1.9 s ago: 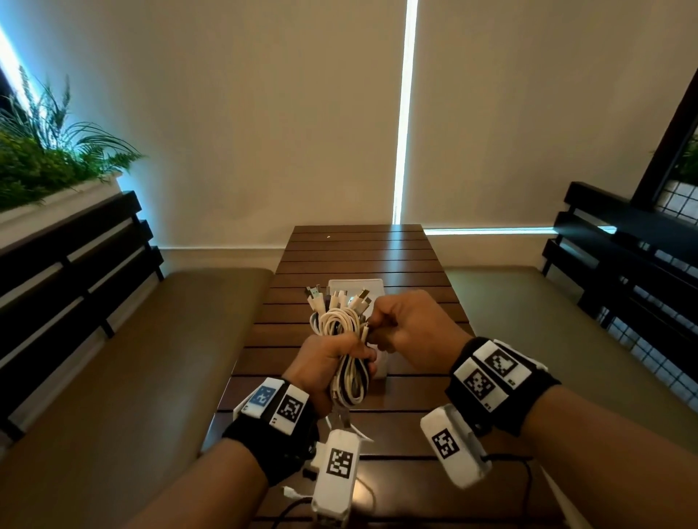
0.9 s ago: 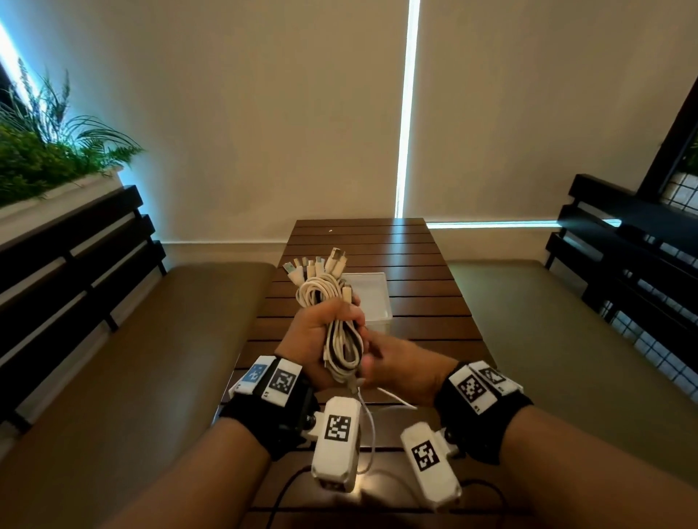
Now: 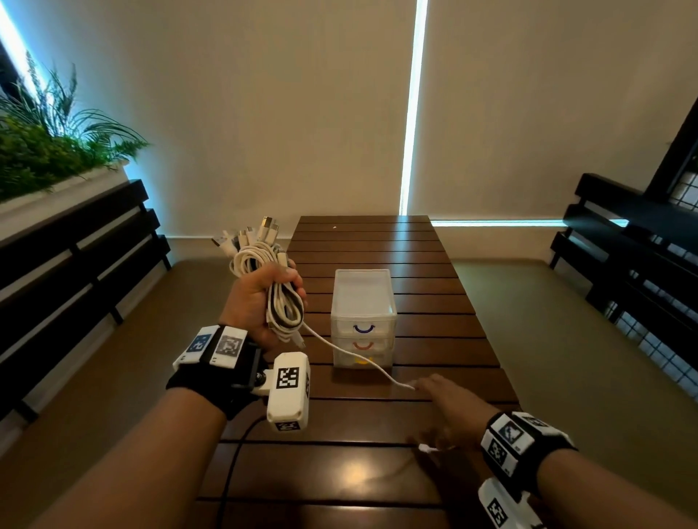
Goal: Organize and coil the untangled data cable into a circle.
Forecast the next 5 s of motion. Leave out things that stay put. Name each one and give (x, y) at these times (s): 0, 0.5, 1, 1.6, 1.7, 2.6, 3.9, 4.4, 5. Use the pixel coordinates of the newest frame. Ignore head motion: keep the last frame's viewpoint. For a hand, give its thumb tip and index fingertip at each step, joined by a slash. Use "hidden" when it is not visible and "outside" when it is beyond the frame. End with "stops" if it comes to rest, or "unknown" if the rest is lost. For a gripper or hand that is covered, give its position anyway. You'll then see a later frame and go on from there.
bundle of white data cables: (270, 282) (313, 293) (309, 304) (339, 323) (343, 325) (340, 322) (347, 325) (334, 321) (349, 329)
left hand: (293, 275)/(295, 267) (341, 291)/(339, 286) (334, 311)/(334, 305) (376, 326)/(374, 325) (379, 331)/(375, 326) (367, 336)/(372, 323) (376, 328)/(380, 329) (360, 327)/(368, 327) (375, 340)/(379, 326)
right hand: (429, 440)/(406, 390) (330, 379)/(320, 338) (356, 376)/(345, 380) (366, 309)/(375, 304) (370, 309)/(378, 302) (378, 295)/(383, 301) (372, 309)/(372, 311) (359, 324)/(360, 313) (371, 310)/(362, 310)

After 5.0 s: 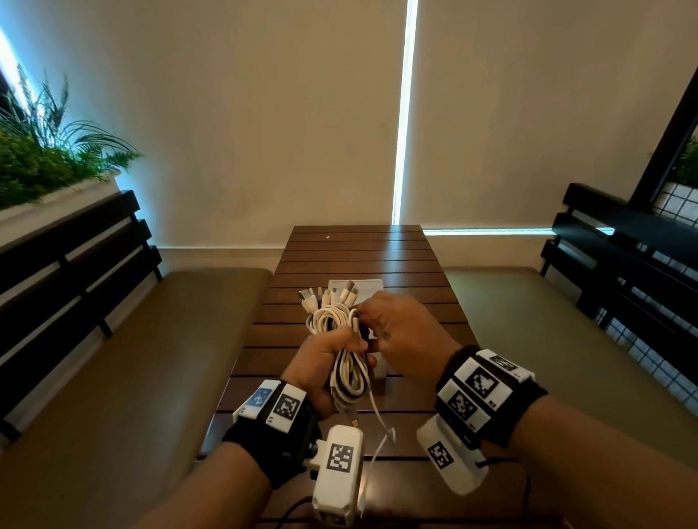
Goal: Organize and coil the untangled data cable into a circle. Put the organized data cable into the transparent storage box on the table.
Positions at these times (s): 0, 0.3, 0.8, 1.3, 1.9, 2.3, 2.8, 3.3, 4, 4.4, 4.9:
bundle of white data cables: (341, 341) (341, 343) (318, 317) (328, 327) (338, 339) (331, 336) (337, 342) (329, 338) (342, 342) (337, 342) (328, 343)
left hand: (368, 353)/(372, 338) (367, 351)/(369, 340) (344, 314)/(342, 299) (360, 344)/(362, 329) (364, 354)/(368, 345) (357, 353)/(358, 345) (360, 355)/(369, 346) (354, 347)/(351, 349) (364, 354)/(375, 345) (362, 349)/(370, 345) (353, 354)/(354, 347)
right hand: (364, 322)/(355, 322) (367, 324)/(366, 318) (362, 371)/(355, 384) (362, 328)/(359, 329) (364, 310)/(377, 313) (375, 315)/(374, 316) (366, 306)/(371, 301) (377, 326)/(369, 301) (364, 330)/(360, 302) (356, 336)/(353, 330) (353, 363)/(336, 341)

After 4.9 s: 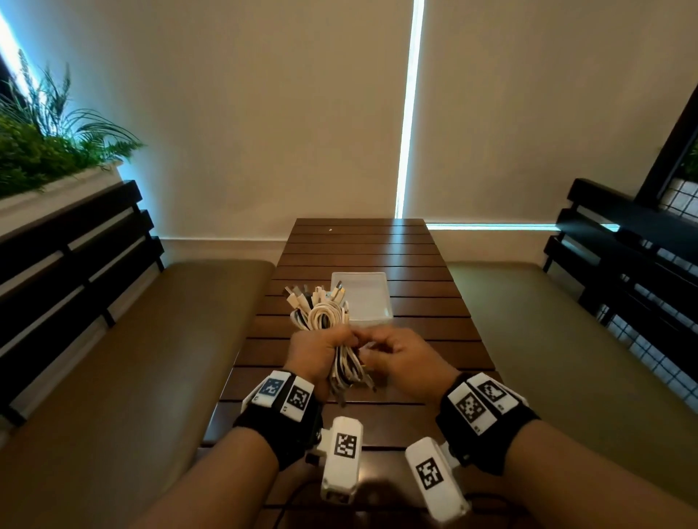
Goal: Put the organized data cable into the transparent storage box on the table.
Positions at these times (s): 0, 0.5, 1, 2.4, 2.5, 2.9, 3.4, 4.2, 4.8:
bundle of white data cables: (333, 335) (322, 357) (322, 326) (373, 361) (373, 362) (382, 366) (383, 364) (379, 352) (380, 381)
transparent storage box with drawers: (363, 302) (363, 302) (363, 302) (352, 397) (353, 397) (363, 391) (369, 382) (366, 366) (360, 348)
clear drawer with yellow handle: (364, 362) (364, 362) (364, 362) (357, 441) (357, 441) (362, 436) (362, 440) (362, 451) (359, 461)
left hand: (358, 346)/(358, 339) (343, 362)/(346, 364) (337, 343)/(338, 323) (363, 394)/(363, 372) (362, 395)/(363, 372) (369, 395)/(372, 371) (370, 391)/(371, 364) (366, 374)/(367, 350) (377, 415)/(374, 394)
right hand: (357, 355)/(340, 333) (348, 383)/(358, 384) (382, 303)/(398, 303) (355, 445)/(357, 447) (351, 446)/(351, 446) (360, 441)/(357, 440) (355, 465)/(355, 458) (359, 490)/(355, 496) (417, 443)/(416, 444)

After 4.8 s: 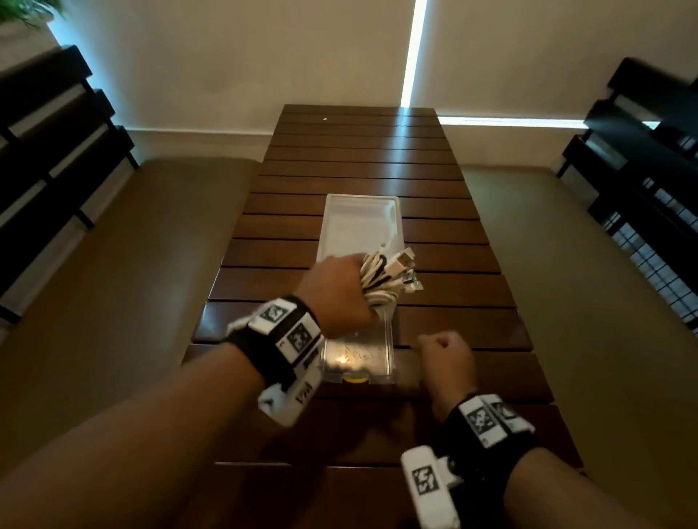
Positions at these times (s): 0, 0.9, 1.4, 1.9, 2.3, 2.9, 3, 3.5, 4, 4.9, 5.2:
bundle of white data cables: (383, 279) (368, 319) (369, 317) (362, 321) (352, 330) (356, 325) (355, 328) (350, 334) (358, 328) stops
transparent storage box with drawers: (361, 242) (352, 247) (340, 243) stops
left hand: (378, 314)/(376, 293) (363, 356)/(357, 341) (366, 358)/(355, 334) (375, 351)/(355, 308) (367, 343)/(352, 315) (363, 336)/(350, 301) (365, 337)/(350, 303) (369, 346)/(344, 288) (369, 340)/(346, 309) (366, 333)/(350, 291) (368, 331)/(342, 300)
right hand: (417, 341)/(416, 342) (376, 302)/(388, 259) (358, 329)/(371, 312) (357, 323)/(369, 293) (355, 322)/(345, 290) (358, 320)/(354, 295) (356, 326)/(348, 298) (348, 335)/(347, 318) (364, 315)/(370, 305) (365, 315)/(363, 314) (361, 308)/(367, 304)

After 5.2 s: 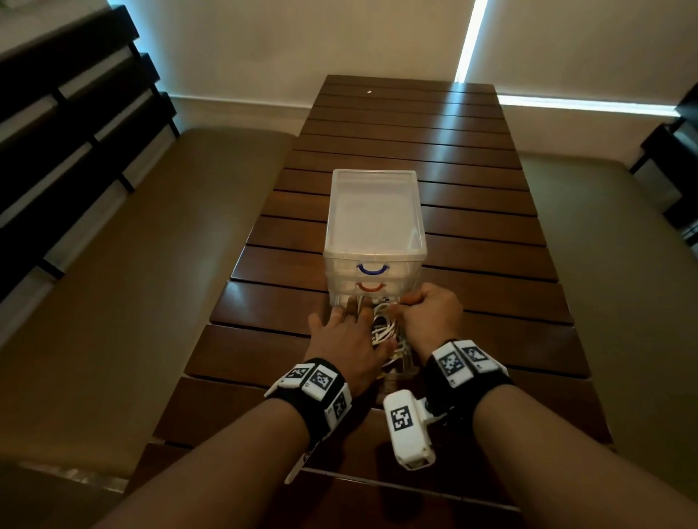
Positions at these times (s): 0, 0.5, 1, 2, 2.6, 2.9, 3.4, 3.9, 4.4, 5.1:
bundle of white data cables: (385, 330) (383, 332) (384, 333) (387, 331) (375, 333) (384, 339) (369, 330) stops
clear drawer with yellow handle: (394, 364) (394, 364) (394, 364) (394, 364) (374, 361) (378, 361) (370, 353) (366, 347) (355, 343) (364, 345)
left hand: (396, 334)/(370, 295) (394, 333)/(369, 294) (394, 335)/(371, 298) (397, 336)/(373, 290) (381, 331)/(359, 324) (380, 326)/(370, 316) (372, 331)/(343, 288) (368, 334)/(338, 262) (367, 317)/(337, 261) (366, 316)/(338, 262)
right hand: (390, 306)/(399, 303) (388, 307)/(398, 302) (383, 300)/(391, 315) (380, 320)/(396, 276) (369, 302)/(391, 284) (371, 313)/(394, 282) (374, 314)/(400, 281) (367, 310)/(397, 280) (374, 314)/(396, 284) (383, 329)/(399, 297)

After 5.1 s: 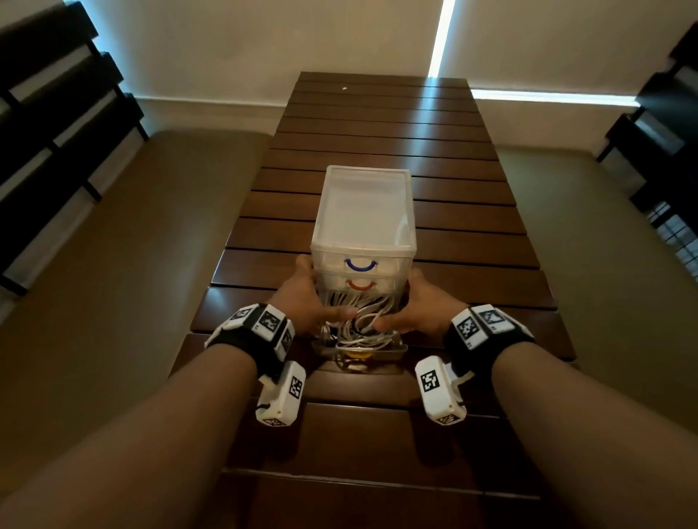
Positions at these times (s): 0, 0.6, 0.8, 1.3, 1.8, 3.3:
bundle of white data cables: (359, 324) (364, 323) (361, 326) (357, 315) (353, 308) hidden
clear drawer with yellow handle: (359, 344) (361, 343) (360, 343) (355, 329) (356, 319) (362, 296)
left hand: (355, 314)/(323, 261) (353, 317)/(330, 278) (346, 307)/(326, 280) (359, 305)/(332, 277) (343, 327)/(327, 278) (335, 240)/(320, 215)
right hand: (373, 326)/(388, 292) (384, 317)/(390, 282) (357, 311)/(382, 279) (374, 322)/(382, 286) (361, 309)/(379, 281) (401, 241)/(414, 215)

